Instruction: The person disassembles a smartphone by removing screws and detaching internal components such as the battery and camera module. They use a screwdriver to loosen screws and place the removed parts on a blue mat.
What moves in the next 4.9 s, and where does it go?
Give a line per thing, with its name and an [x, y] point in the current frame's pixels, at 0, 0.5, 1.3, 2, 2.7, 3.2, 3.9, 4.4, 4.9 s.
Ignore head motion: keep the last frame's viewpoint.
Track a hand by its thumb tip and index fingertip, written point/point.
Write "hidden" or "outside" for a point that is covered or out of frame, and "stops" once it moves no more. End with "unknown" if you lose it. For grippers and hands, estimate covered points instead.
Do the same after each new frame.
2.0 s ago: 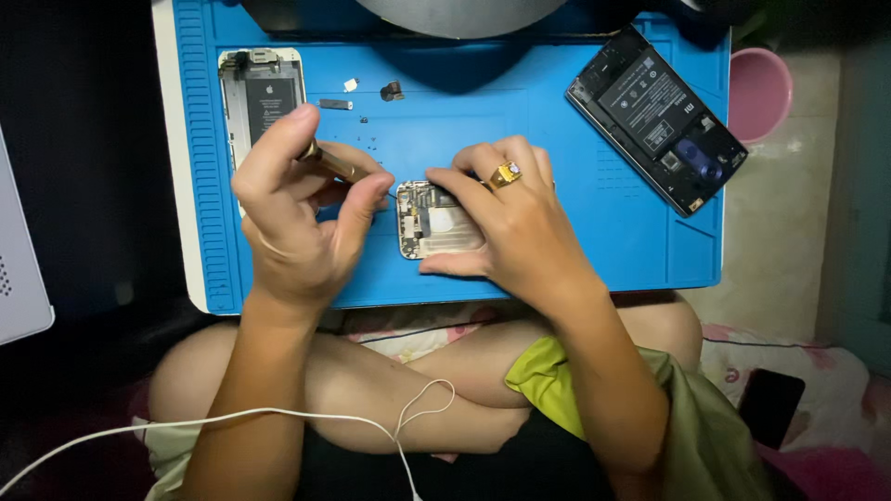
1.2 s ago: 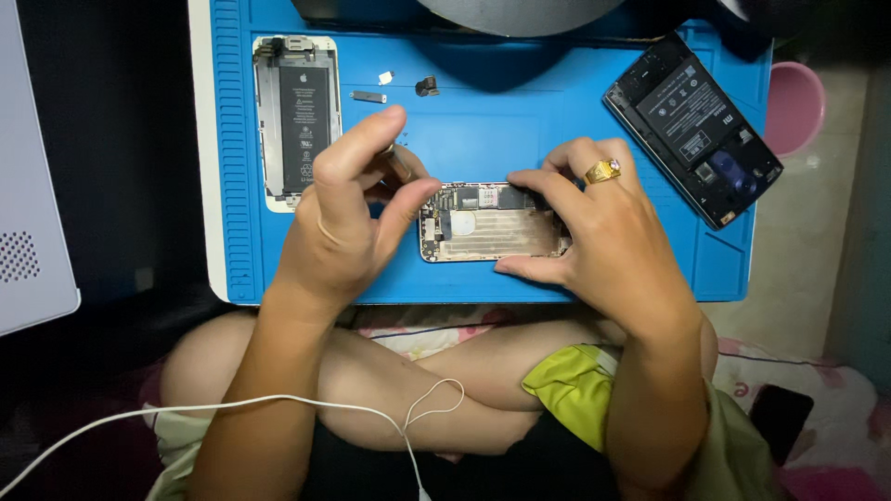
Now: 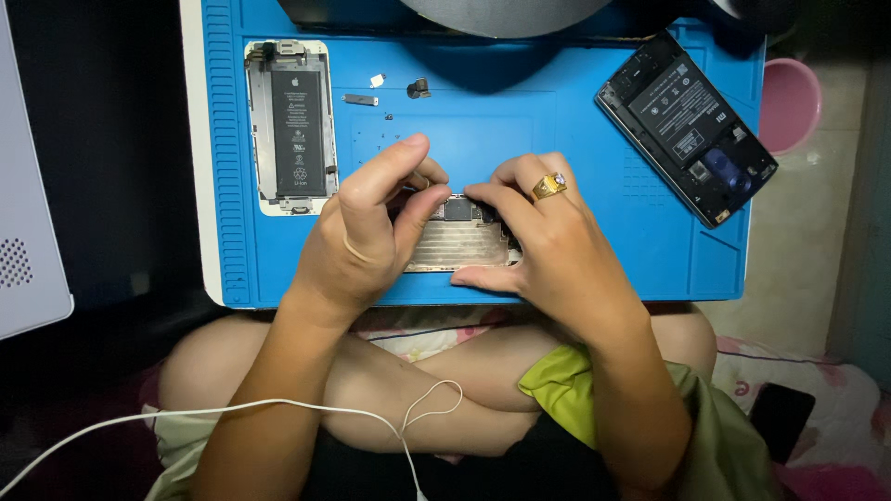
gold precision screwdriver: [415, 181] hidden hidden [443, 175] [440, 177] stops
left hand: [437, 192]/[410, 149] [446, 201]/[471, 168] [462, 186]/[472, 172] [448, 183]/[445, 140] [456, 183]/[461, 148] [444, 181]/[447, 138] stops
right hand: [447, 278]/[469, 194] [453, 280]/[476, 176] [474, 236]/[482, 184] [508, 206]/[488, 193] [485, 210]/[483, 198] [494, 220]/[482, 203] [497, 229]/[494, 195] [498, 217]/[496, 199] [476, 212]/[493, 220]

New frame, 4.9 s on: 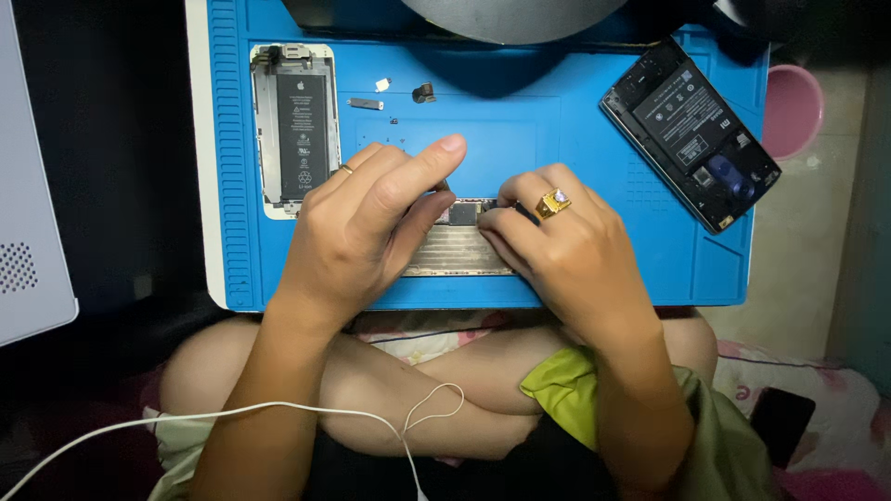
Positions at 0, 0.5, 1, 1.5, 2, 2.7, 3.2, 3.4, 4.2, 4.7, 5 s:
small silver and black phone module: hidden hidden hidden hidden hidden [535, 231] [529, 192] [526, 174] [517, 116] [506, 111] [499, 109]
left hand: [445, 189]/[452, 148] [445, 190]/[449, 145] [451, 187]/[456, 151] [446, 190]/[454, 149] [443, 199]/[472, 168] [450, 188]/[460, 148] [444, 193]/[475, 163] [440, 197]/[481, 171] [449, 191]/[471, 158] stops
right hand: [481, 217]/[497, 225] [509, 236]/[518, 234] [475, 234]/[514, 227] [496, 216]/[487, 200] [518, 234]/[501, 220] [538, 226]/[520, 213] [524, 134]/[492, 140] [522, 137]/[509, 134] [530, 152]/[513, 141] [538, 151]/[502, 144] [547, 154]/[501, 146]

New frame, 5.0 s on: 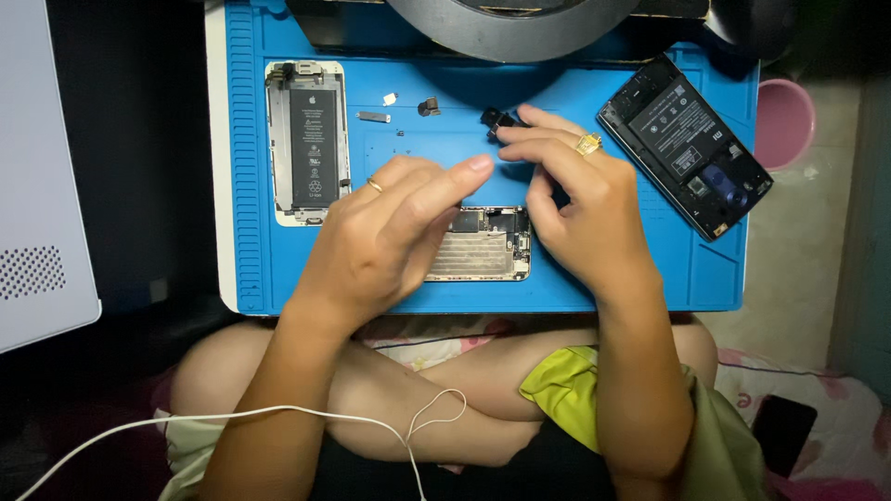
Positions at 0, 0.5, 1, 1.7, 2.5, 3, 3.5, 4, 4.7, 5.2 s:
silver phone rear housing: [459, 246] [459, 246] [459, 246] [459, 246] [488, 243] [484, 247] [492, 248] stops
gold precision screwdriver: hidden [413, 178] [393, 159] [306, 165] [356, 172] [399, 184] [383, 174] [332, 165] [337, 169] [358, 176]
long narrow logic board: [465, 221] [465, 221] [465, 221] [465, 221] [465, 221] [482, 219] [471, 213] [489, 194] [563, 135] [550, 121]
left hand: [450, 202]/[481, 170] [442, 195]/[390, 117] [425, 158]/[411, 152] [343, 148]/[313, 144] [395, 179]/[377, 172] [432, 207]/[411, 191] [413, 185]/[388, 173] [370, 164]/[341, 154] [373, 167]/[345, 156] [393, 174]/[371, 170]
right hand: [548, 164]/[503, 157] [523, 167]/[498, 174] [510, 177]/[489, 181] [448, 275]/[457, 192] [495, 290]/[508, 207] [488, 234]/[505, 211] [491, 222]/[506, 218] [521, 193]/[521, 198] [579, 149]/[600, 151] [557, 139]/[553, 126]

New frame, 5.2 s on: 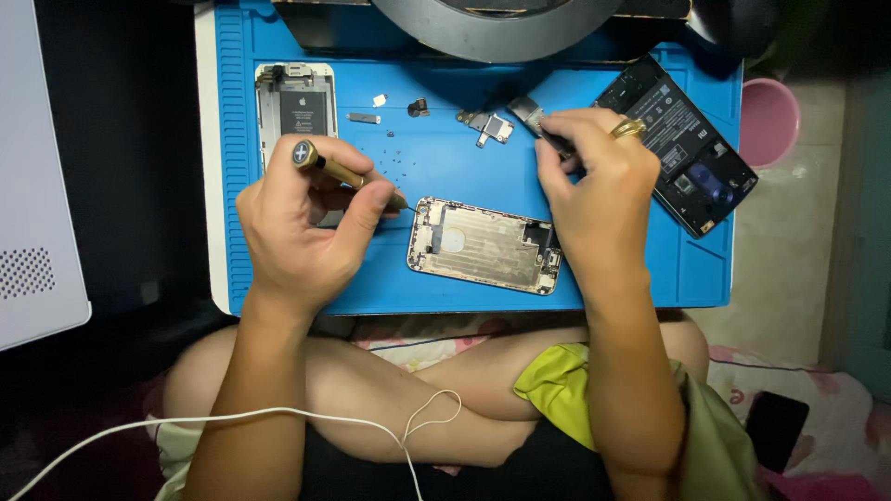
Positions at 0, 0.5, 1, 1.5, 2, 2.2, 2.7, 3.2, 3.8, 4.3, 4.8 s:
silver phone rear housing: [486, 246] [486, 246] [486, 246] [468, 242] [471, 242] [471, 243] [470, 244] [471, 243] [472, 242] [485, 239] [489, 235]
gold precision screwdriver: [348, 177] [350, 180] [354, 181] [354, 179] [402, 182] [404, 182] [411, 183] [419, 192] [428, 204] [367, 171] [369, 171]
long narrow logic board: [537, 121] [526, 107] stops
left hand: [383, 174]/[361, 170] [386, 182]/[365, 175] [390, 180]/[372, 176] [388, 183]/[369, 172] [423, 203]/[392, 149] [421, 202]/[390, 148] [425, 205]/[401, 154] [432, 208]/[440, 179] [440, 211]/[439, 164] [390, 180]/[369, 154] [391, 191]/[374, 163]
right hand: [547, 139]/[542, 126] [564, 131]/[541, 104] [557, 130]/[549, 126] [446, 294]/[439, 189] [449, 279]/[442, 196] [448, 279]/[443, 198] [446, 280]/[441, 198] [448, 279]/[443, 201] [447, 281]/[442, 197] [461, 278]/[448, 197] [446, 221]/[441, 204]

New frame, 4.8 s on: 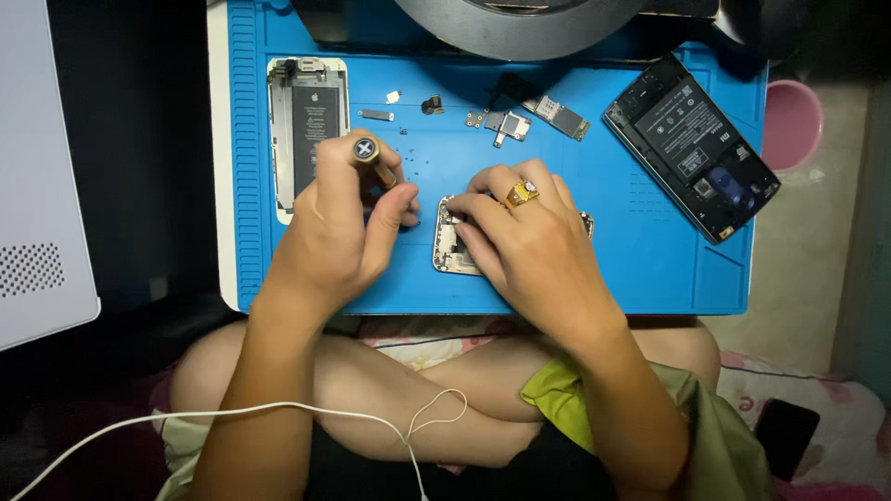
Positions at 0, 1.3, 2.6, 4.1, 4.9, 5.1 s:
gold precision screwdriver: [381, 170] [373, 189] [457, 197] stops
left hand: [403, 190]/[387, 161] [407, 189]/[347, 186] [462, 212]/[455, 196] [462, 208]/[445, 205] [472, 211]/[456, 185] [472, 208]/[456, 187]
right hand: [458, 221]/[453, 204] [490, 282]/[502, 213] [508, 192]/[503, 201] [502, 194]/[494, 212] stops

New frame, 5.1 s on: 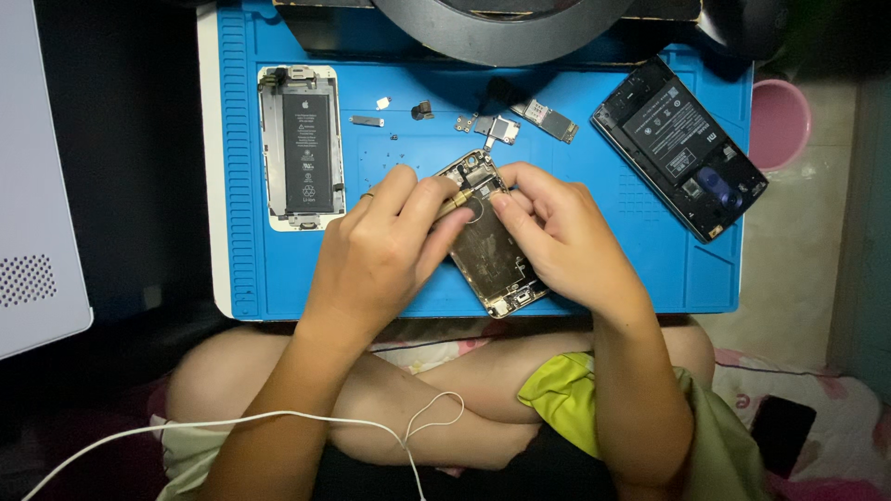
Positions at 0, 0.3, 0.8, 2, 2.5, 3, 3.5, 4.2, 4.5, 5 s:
silver phone rear housing: [489, 235] [488, 234] [531, 220] [485, 232] stops
gold precision screwdriver: [451, 205] [458, 201] [396, 186] [455, 203] [474, 207] stops
left hand: [463, 211]/[447, 191] [461, 210]/[454, 187] [396, 201]/[405, 179] [439, 223]/[449, 201] [457, 220]/[466, 207] [458, 223]/[469, 210] [461, 224]/[469, 208] [464, 227]/[466, 216] [468, 226]/[463, 221] [467, 220]/[470, 212]
right hand: [493, 199]/[485, 211] [493, 197]/[486, 211] [542, 178]/[540, 190] [497, 200]/[476, 182] [492, 203]/[464, 185] [492, 207]/[465, 182] stops

